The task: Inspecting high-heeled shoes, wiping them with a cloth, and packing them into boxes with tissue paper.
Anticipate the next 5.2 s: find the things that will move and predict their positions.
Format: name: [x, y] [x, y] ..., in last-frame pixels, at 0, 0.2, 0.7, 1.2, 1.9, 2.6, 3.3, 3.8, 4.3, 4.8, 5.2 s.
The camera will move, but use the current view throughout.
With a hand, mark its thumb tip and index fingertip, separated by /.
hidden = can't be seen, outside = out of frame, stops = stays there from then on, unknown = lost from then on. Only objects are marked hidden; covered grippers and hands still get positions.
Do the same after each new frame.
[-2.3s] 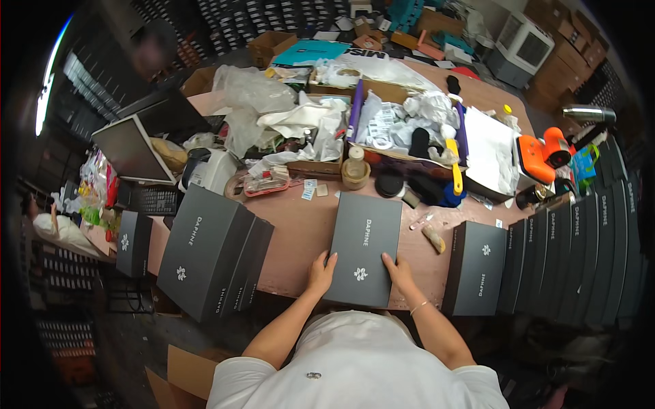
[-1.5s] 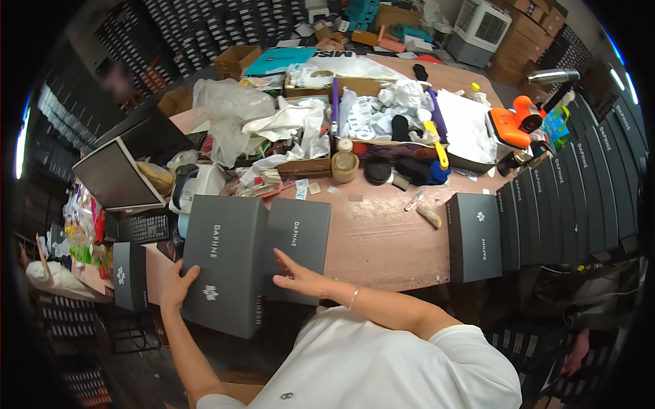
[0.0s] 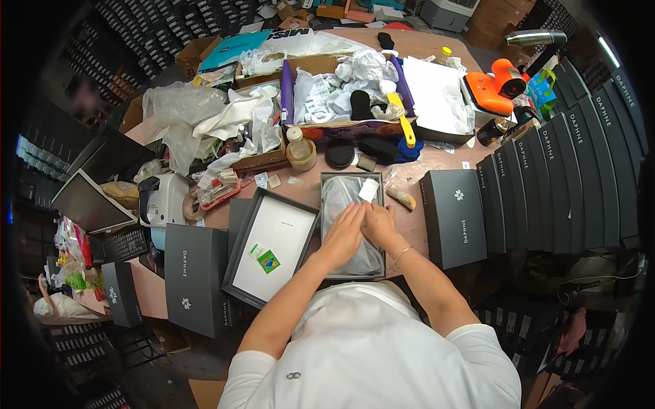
leopard-print high-heeled shoe: hidden hidden [362, 210] [316, 188] [379, 216] [334, 247] [323, 244] [332, 250] [317, 252] [329, 254] [332, 244]
white translucent shoe bag: [346, 220] [350, 221] [370, 213] [328, 225] [235, 223] [263, 213] stops
white tissue stuffing wad: hidden hidden hidden hidden [360, 209] [325, 223] [364, 205] [364, 205] [364, 205] [364, 205] hidden
left hand: [359, 230]/[362, 208] [347, 232]/[346, 221] [355, 234]/[356, 215] [304, 234]/[314, 229] [198, 243]/[192, 233] [303, 228]/[334, 222] [295, 233]/[322, 230] [299, 233]/[323, 230] [286, 198]/[298, 200] [298, 208]/[316, 213] [312, 213]/[330, 213]
right hand: [364, 224]/[363, 205] [367, 223]/[362, 204] [389, 206]/[380, 193] [355, 288]/[345, 278] [424, 194]/[414, 189] [334, 234]/[330, 216] [362, 229]/[363, 221] [296, 224]/[308, 240] [280, 242]/[295, 244] [295, 250]/[312, 260] [363, 196]/[367, 191]

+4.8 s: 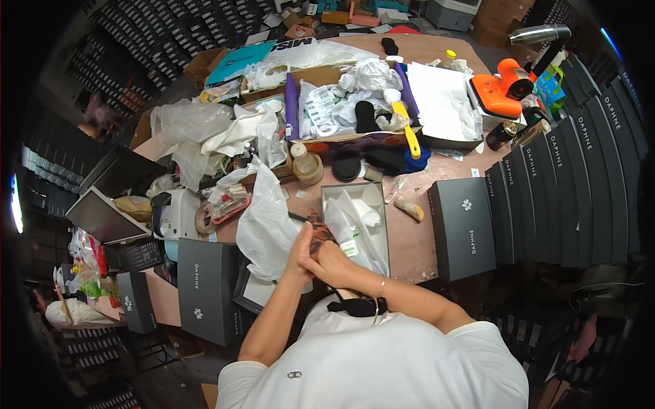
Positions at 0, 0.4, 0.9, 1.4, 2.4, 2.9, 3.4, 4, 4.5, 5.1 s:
leopard-print high-heeled shoe: [336, 268] [339, 254] [340, 247] [336, 250] [337, 256] [341, 253] [327, 250] [336, 254] stops
white tissue stuffing wad: [370, 218] hidden hidden hidden hidden hidden hidden [335, 238] [355, 239] [340, 235]
small white shoe pad: [372, 196] hidden hidden hidden hidden [335, 238] [321, 239] hidden hidden hidden
left hand: [305, 223]/[323, 227] [319, 228]/[337, 227] [321, 236]/[345, 240] [322, 244]/[342, 250] [312, 246]/[338, 237] [314, 244]/[339, 237] [325, 246]/[335, 248] [331, 247]/[341, 244] [327, 240]/[342, 239] [339, 253]/[339, 246]
right hand: [302, 265]/[320, 273] [370, 209]/[374, 204] [370, 208]/[377, 192] [358, 206]/[358, 201] [335, 245]/[338, 239] [337, 259]/[338, 253] [372, 230]/[369, 222] [336, 252]/[348, 228] [353, 247]/[359, 233] [337, 239]/[347, 197]

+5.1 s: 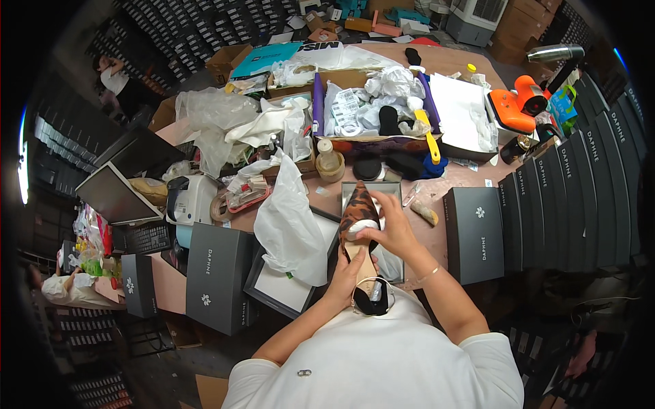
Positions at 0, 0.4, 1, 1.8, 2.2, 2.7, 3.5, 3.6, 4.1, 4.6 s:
leopard-print high-heeled shoe: [360, 248] [292, 243] [282, 240] stops
leopard-print high-heeled shoe: hidden hidden [361, 240] [362, 221] [357, 227] [323, 222] [357, 249] [385, 254] [452, 219] [349, 241]
white translucent shoe bag: hidden [362, 239] [357, 238] [361, 217] [368, 221] [339, 205] [358, 253] [372, 255] [383, 229] [373, 216]
white tissue stuffing wad: [361, 229] [295, 221] [287, 227] stops
white tissue stuffing wad: hidden hidden hidden hidden hidden hidden hidden hidden [441, 205] [346, 221]
left hand: [359, 247]/[358, 241] [288, 239]/[275, 226] [357, 249]/[345, 236] [356, 261]/[337, 232] [319, 220]/[328, 213] [277, 220]/[294, 206] [310, 241]/[320, 230] [330, 261]/[333, 246] [376, 266]/[378, 257] [329, 225]/[361, 229]
right hand: [359, 233]/[372, 192] [367, 267]/[374, 253] [363, 252]/[363, 252] [364, 230]/[374, 198] [358, 246]/[354, 231] [387, 241]/[386, 234] [393, 254]/[383, 236] [406, 252]/[397, 237] [463, 251]/[476, 237] [377, 249]/[373, 230]

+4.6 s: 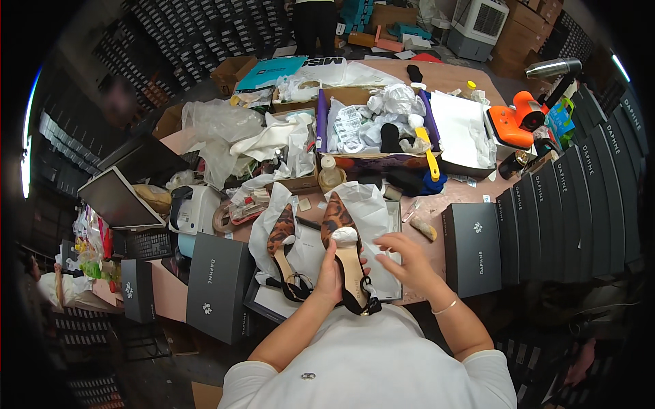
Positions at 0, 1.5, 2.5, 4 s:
leopard-print high-heeled shoe: [348, 256] [350, 257] [339, 275] [348, 266]
white tissue stuffing wad: [345, 236] hidden hidden [340, 254]
left hand: [329, 240]/[360, 244] [323, 246]/[344, 239] [304, 225]/[322, 233] [322, 253]/[342, 246]
right hand: [375, 263]/[371, 245] [332, 254]/[339, 246] [303, 274]/[319, 267] [342, 266]/[344, 256]

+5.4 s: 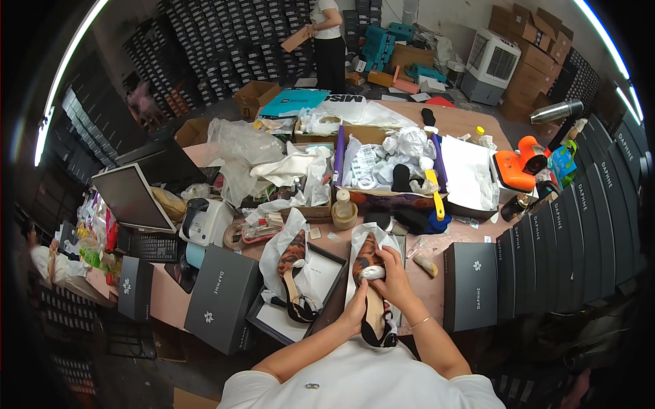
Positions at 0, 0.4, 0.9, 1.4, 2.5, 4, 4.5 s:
leopard-print high-heeled shoe: [293, 276] [293, 276] [295, 277] [297, 245] [340, 282] [304, 286] [304, 286]
leopard-print high-heeled shoe: [374, 291] [380, 289] [367, 288] [395, 245] [376, 278] [341, 290] [357, 285]
white tissue stuffing wad: [372, 272] [382, 269] [368, 278] hidden hidden [337, 266] [355, 262]
left hand: [362, 278]/[384, 290] [361, 287]/[365, 280] [290, 297]/[301, 290] [302, 271]/[302, 253] [335, 279]/[350, 278] [321, 269]/[341, 266] [342, 276]/[354, 257]
right hand: [368, 279]/[378, 249] [368, 276]/[385, 240] [374, 303]/[359, 294] [385, 268]/[382, 262] [390, 275]/[365, 276] [416, 295]/[393, 287] [415, 309]/[396, 298]

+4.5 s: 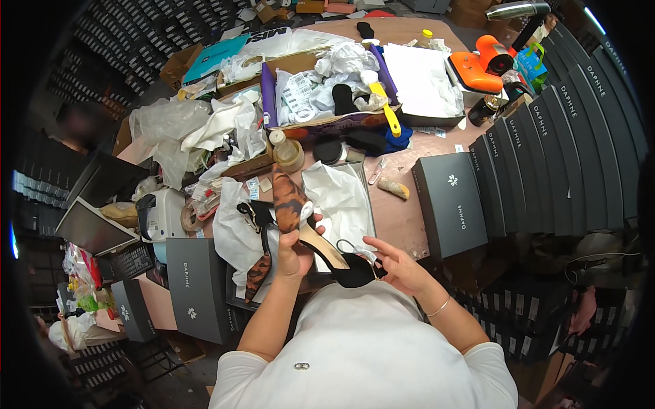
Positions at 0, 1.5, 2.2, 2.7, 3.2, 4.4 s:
leopard-print high-heeled shoe: [315, 237] [443, 227] [390, 295] [407, 262] [428, 245] [412, 221]
white translucent shoe bag: [338, 204] [329, 216] [365, 223] [373, 209] [400, 196] [414, 210]
left hand: [294, 233]/[305, 206] [311, 185]/[312, 188] [340, 224]/[349, 218] [331, 203]/[325, 193] [409, 226]/[415, 214] [401, 292]/[414, 285]
right hand: [388, 251]/[366, 239] [464, 259]/[426, 260] [422, 334]/[380, 301] [429, 274]/[395, 260] [452, 260]/[410, 252] [403, 213]/[394, 195]

